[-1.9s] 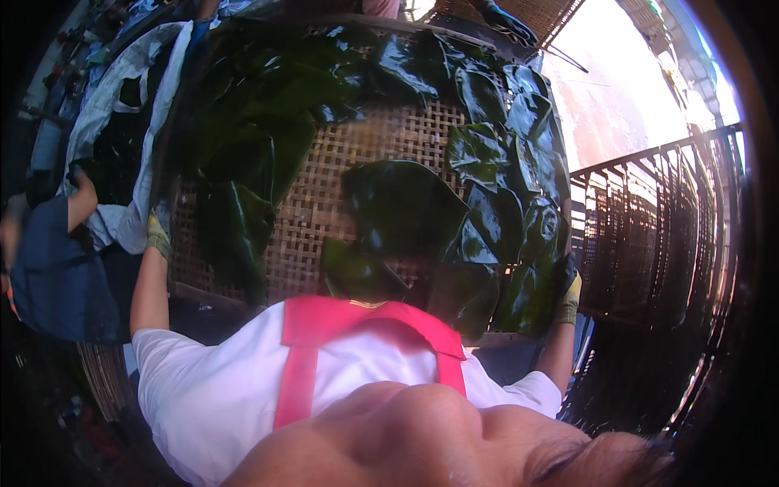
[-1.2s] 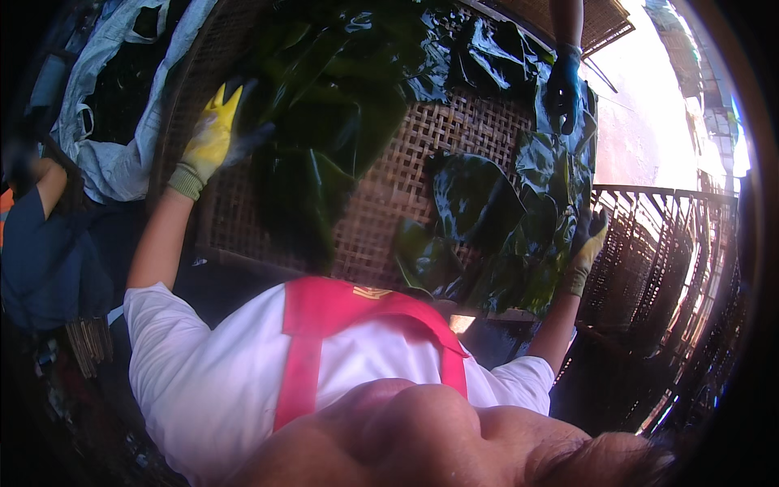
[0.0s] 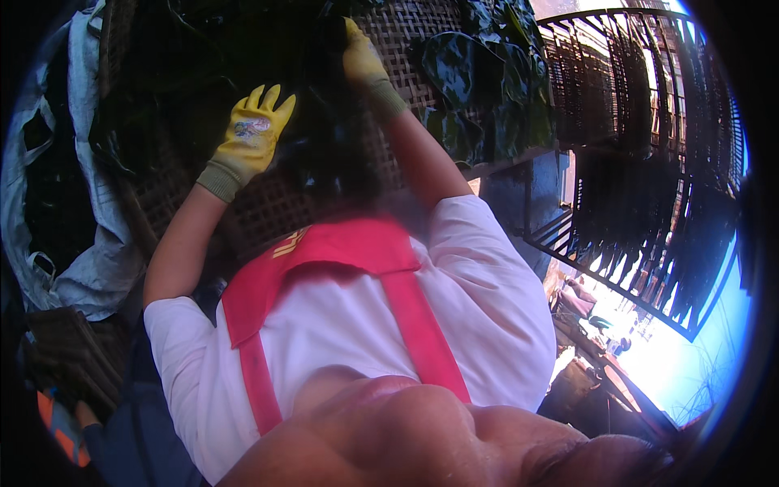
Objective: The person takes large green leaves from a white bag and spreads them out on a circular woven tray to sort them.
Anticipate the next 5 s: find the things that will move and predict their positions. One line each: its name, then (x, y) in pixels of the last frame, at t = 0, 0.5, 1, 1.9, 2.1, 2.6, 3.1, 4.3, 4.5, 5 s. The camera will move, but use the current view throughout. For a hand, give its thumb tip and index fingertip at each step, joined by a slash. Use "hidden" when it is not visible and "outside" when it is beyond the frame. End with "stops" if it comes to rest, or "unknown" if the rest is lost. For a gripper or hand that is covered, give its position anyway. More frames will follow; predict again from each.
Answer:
pile of wet green leaves: (243, 73) (213, 102) (166, 58) stops
large green leaf: hidden hidden (236, 159) (175, 168) (171, 167) (183, 174) (221, 158) (332, 192) (326, 185) (394, 152)
left hand: (262, 116)/(282, 88) (155, 158)/(159, 135) (213, 157)/(206, 134) (110, 210)/(116, 168) (99, 218)/(98, 180) (116, 172)/(138, 117) (159, 153)/(192, 99) (348, 194)/(354, 172) (333, 175)/(344, 157) (335, 153)/(342, 122)
right hand: (348, 44)/(342, 19) (250, 24)/outside (273, 168)/(257, 153) (202, 185)/(188, 173) (234, 122)/(217, 117) (214, 171)/(193, 165) (249, 140)/(223, 133) (392, 166)/(382, 132) (382, 208)/(352, 163) (420, 165)/(413, 145)

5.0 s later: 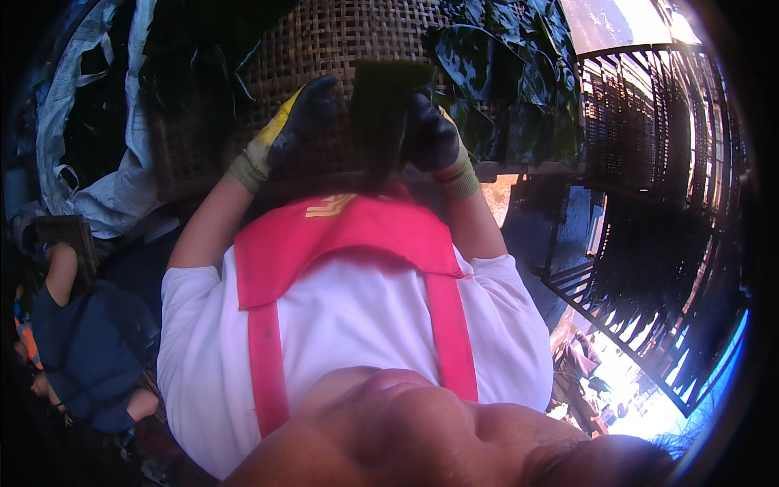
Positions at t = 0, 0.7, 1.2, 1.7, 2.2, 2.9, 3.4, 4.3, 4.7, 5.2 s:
large green leaf: (383, 116) (343, 141) (343, 141) (343, 141) (343, 141) (343, 141) (343, 141) (343, 141) hidden hidden
large green leaf: hidden (222, 83) (213, 110) (318, 90) (368, 94) (350, 127) stops
large green leaf: hidden hidden hidden hidden hidden (245, 19) (232, 32) (250, 96) (238, 77) (260, 100)
left hand: (320, 101)/(335, 79) (219, 123)/(205, 103) (177, 130)/(176, 111) (248, 105)/(262, 89) (333, 76)/(346, 57) (219, 105)/(201, 87) (182, 118)/(172, 95) (245, 115)/(244, 94) (207, 84)/(220, 50) (209, 70)/(234, 40)
right hand: (398, 122)/(392, 100) (404, 104)/(400, 71) (281, 93)/(276, 66) (357, 128)/(346, 70) (405, 77)/(402, 54) (353, 45)/(334, 34) (234, 22)/(226, 16) (285, 76)/(271, 62) (248, 45)/(234, 34) (331, 67)/(306, 64)

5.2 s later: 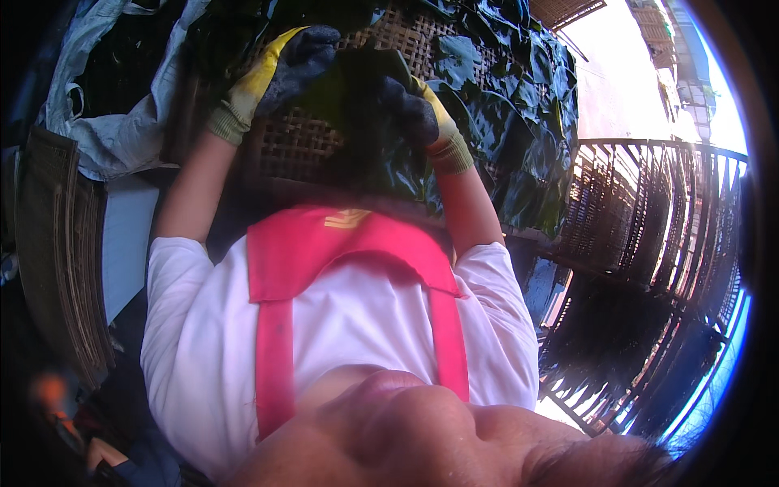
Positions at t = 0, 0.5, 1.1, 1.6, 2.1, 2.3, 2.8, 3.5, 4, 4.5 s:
large green leaf: (353, 95) (339, 105) (321, 127) (321, 105) (304, 123) (309, 120) (303, 127) stops
large green leaf: hidden hidden hidden hidden (332, 21) (332, 21) outside (355, 62) (339, 68) (399, 74)
left hand: (295, 48)/(323, 33) (305, 115)/(327, 95) (270, 77)/(292, 78) (283, 112)/(294, 89) (303, 186)/(303, 170) (279, 151)/(275, 130) (261, 117)/(259, 98) (319, 81)/(314, 49) (288, 40)/(314, 29) (361, 119)/(371, 105)
right hand: (403, 94)/(381, 83) (374, 105)/(379, 81) (347, 107)/(336, 75) (347, 92)/(321, 82) (340, 74)/(327, 63) (342, 69)/(326, 53) (339, 14)/(335, 5) (371, 92)/(371, 72) (386, 65)/(370, 48) (420, 32)/(413, 30)

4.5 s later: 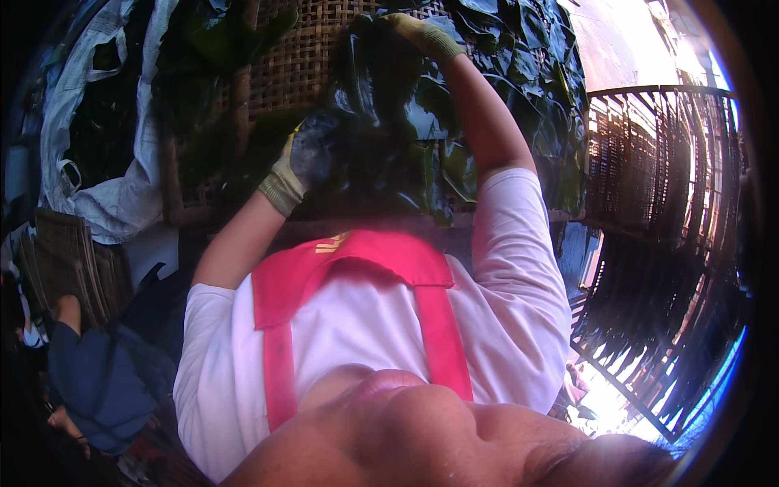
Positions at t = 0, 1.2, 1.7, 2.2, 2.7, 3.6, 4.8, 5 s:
large green leaf: (371, 85) (357, 104) (357, 104) (357, 104) (357, 104) hidden hidden hidden
large green leaf: (250, 43) (185, 61) (237, 71) (291, 59) (302, 79) (265, 122) hidden hidden
large green leaf: hidden hidden hidden hidden (186, 103) (186, 103) (234, 96) (259, 80)
left hand: (343, 144)/(350, 125) (166, 131)/(175, 104) (194, 49)/(221, 30) (256, 67)/(274, 55) (227, 110)/(245, 96) (184, 180)/(185, 163) (166, 118)/(176, 97) (210, 105)/(208, 82)
right hand: (385, 27)/(378, 25) (219, 40)/(208, 37) (262, 37)/(252, 15) (285, 10)/(276, 9) (284, 19)/(264, 10) (241, 95)/(214, 94) (251, 67)/(238, 60) (270, 48)/(259, 35)

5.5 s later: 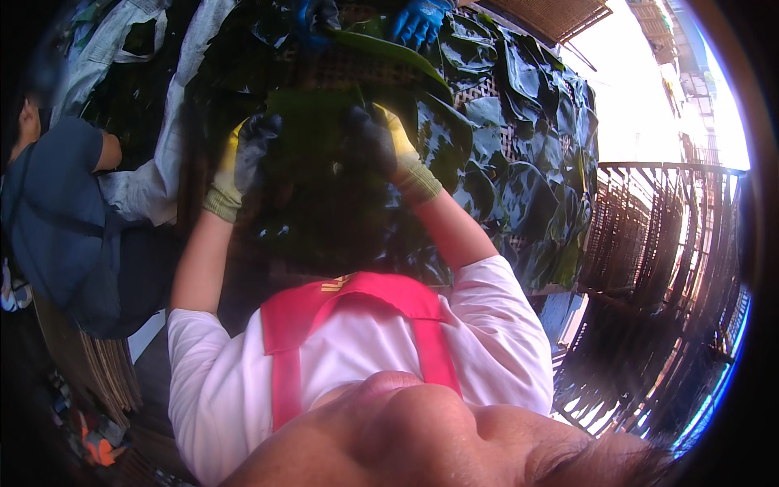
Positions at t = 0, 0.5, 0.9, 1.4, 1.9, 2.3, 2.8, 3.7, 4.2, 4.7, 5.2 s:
large green leaf: (314, 146) (313, 137) (318, 134) (319, 121) (309, 129) (335, 111) (448, 90) (452, 73) (448, 81) (459, 82) (476, 112)
left hand: (265, 139)/(269, 116) (258, 125)/(262, 107) (270, 124)/(274, 101) (269, 122)/(280, 99) (273, 117)/(278, 91) (309, 80)/(317, 55) (458, 54)/(466, 46) (439, 54)/(446, 40) (434, 52)/(439, 38) (443, 45)/(448, 40) (423, 76)/(439, 61)
right hand: (368, 108)/(358, 107) (356, 117)/(348, 114) (354, 126)/(352, 117) (349, 115)/(349, 107) (351, 117)/(347, 116) (397, 96)/(400, 98) (468, 111)/(477, 98) (481, 74)/(482, 69) (493, 102)/(497, 93) (497, 110)/(500, 97) (547, 178)/(557, 163)

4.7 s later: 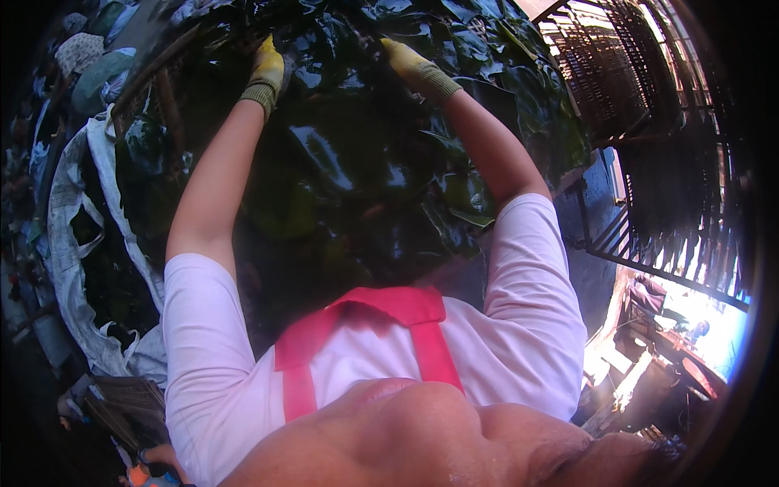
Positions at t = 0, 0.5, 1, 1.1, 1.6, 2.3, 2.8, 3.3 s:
woven bamboo tray: (335, 134) (335, 134) (355, 139) (353, 128) (370, 121) (382, 114) (409, 123) (431, 92)
large green leaf: (326, 58) (349, 81) hidden hidden hidden hidden hidden hidden
left hand: (284, 42)/(286, 32) (271, 98)/(272, 72) (309, 329)/(308, 300) (340, 338)/(344, 320) (394, 299)/(396, 288) (414, 308)/(412, 288) (593, 19)/(587, 6) (580, 23)/(573, 14)
right hand: (383, 51)/(376, 37) (478, 80)/(476, 57) (545, 192)/(532, 186) (540, 184)/(526, 178) (516, 190)/(523, 175) (553, 192)/(546, 179) (547, 184)/(542, 173) (551, 184)/(545, 180)

